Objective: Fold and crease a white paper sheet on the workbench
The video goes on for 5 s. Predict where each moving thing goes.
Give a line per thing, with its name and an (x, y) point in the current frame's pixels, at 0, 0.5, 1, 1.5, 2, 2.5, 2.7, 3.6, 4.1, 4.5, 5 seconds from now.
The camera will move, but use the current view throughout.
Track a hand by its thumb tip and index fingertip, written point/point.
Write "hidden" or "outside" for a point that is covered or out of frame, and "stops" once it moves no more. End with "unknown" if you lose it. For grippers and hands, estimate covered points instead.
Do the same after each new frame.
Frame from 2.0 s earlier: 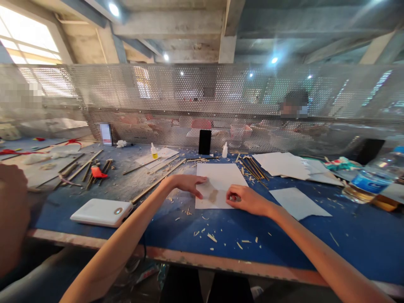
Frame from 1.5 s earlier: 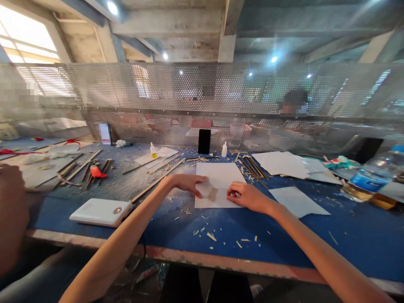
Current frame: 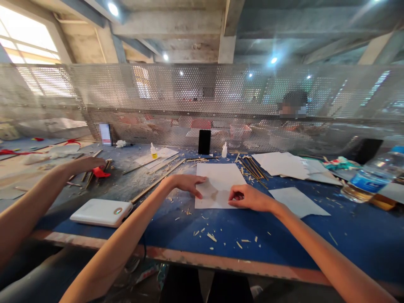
right hand: (230, 203)/(232, 202) (232, 202)/(234, 202) (234, 204)/(236, 204) (233, 205)/(234, 205) (232, 205)/(234, 205) (231, 207)/(233, 206) (232, 207)/(233, 207) (229, 204)/(231, 205) (233, 201)/(234, 204) (243, 201)/(244, 204) (226, 201)/(226, 203)

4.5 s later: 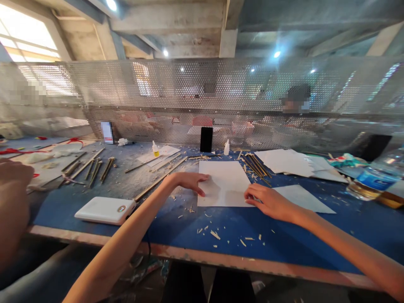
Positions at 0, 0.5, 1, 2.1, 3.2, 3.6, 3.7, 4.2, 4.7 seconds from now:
right hand: (247, 199)/(247, 202) (229, 199)/(229, 201) (227, 198)/(228, 200) (254, 197)/(256, 200) (231, 199)/(231, 201) (244, 200)/(246, 203) (252, 198)/(254, 201) (238, 197)/(237, 198) (240, 198)/(238, 199)

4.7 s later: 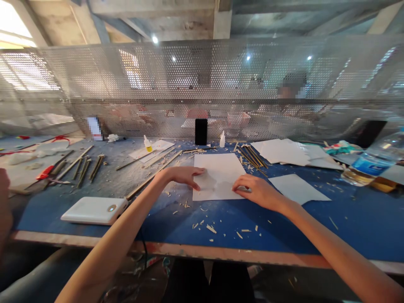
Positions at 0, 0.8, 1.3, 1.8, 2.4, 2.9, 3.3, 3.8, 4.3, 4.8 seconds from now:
right hand: (236, 190)/(234, 192) (234, 189)/(232, 190) (235, 189)/(235, 189) (228, 191)/(227, 192) (233, 192)/(231, 193) (233, 191)/(231, 193) (230, 192)/(229, 193) (230, 191)/(230, 192) (232, 191)/(232, 193) (233, 190)/(232, 192)

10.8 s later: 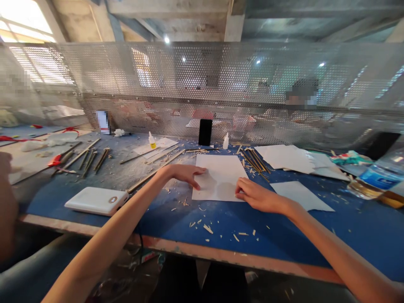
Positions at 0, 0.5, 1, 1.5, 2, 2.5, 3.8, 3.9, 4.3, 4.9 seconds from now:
right hand: (237, 193)/(240, 196) (234, 193)/(236, 194) (235, 192)/(235, 195) (237, 192)/(238, 195) (234, 192)/(232, 194) (236, 192)/(233, 197) (250, 191)/(249, 196) (252, 188)/(252, 193) (260, 193)/(255, 198) (253, 182)/(253, 187)

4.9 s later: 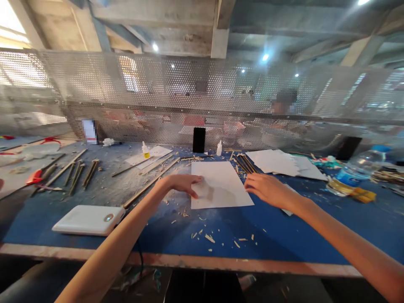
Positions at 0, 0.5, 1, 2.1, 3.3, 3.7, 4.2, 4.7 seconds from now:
large white paper sheet: (218, 184) (218, 184) (219, 186) (224, 188) stops
left hand: (198, 200)/(204, 181) (198, 201)/(205, 181) (198, 201)/(206, 181) (204, 203)/(210, 184) stops
right hand: (248, 189)/(248, 193) (228, 182)/(227, 183) (229, 188)/(227, 190) (216, 193)/(216, 194) (216, 189)/(216, 190) (213, 193)/(213, 194) (217, 190)/(217, 191) (213, 194)/(213, 195)

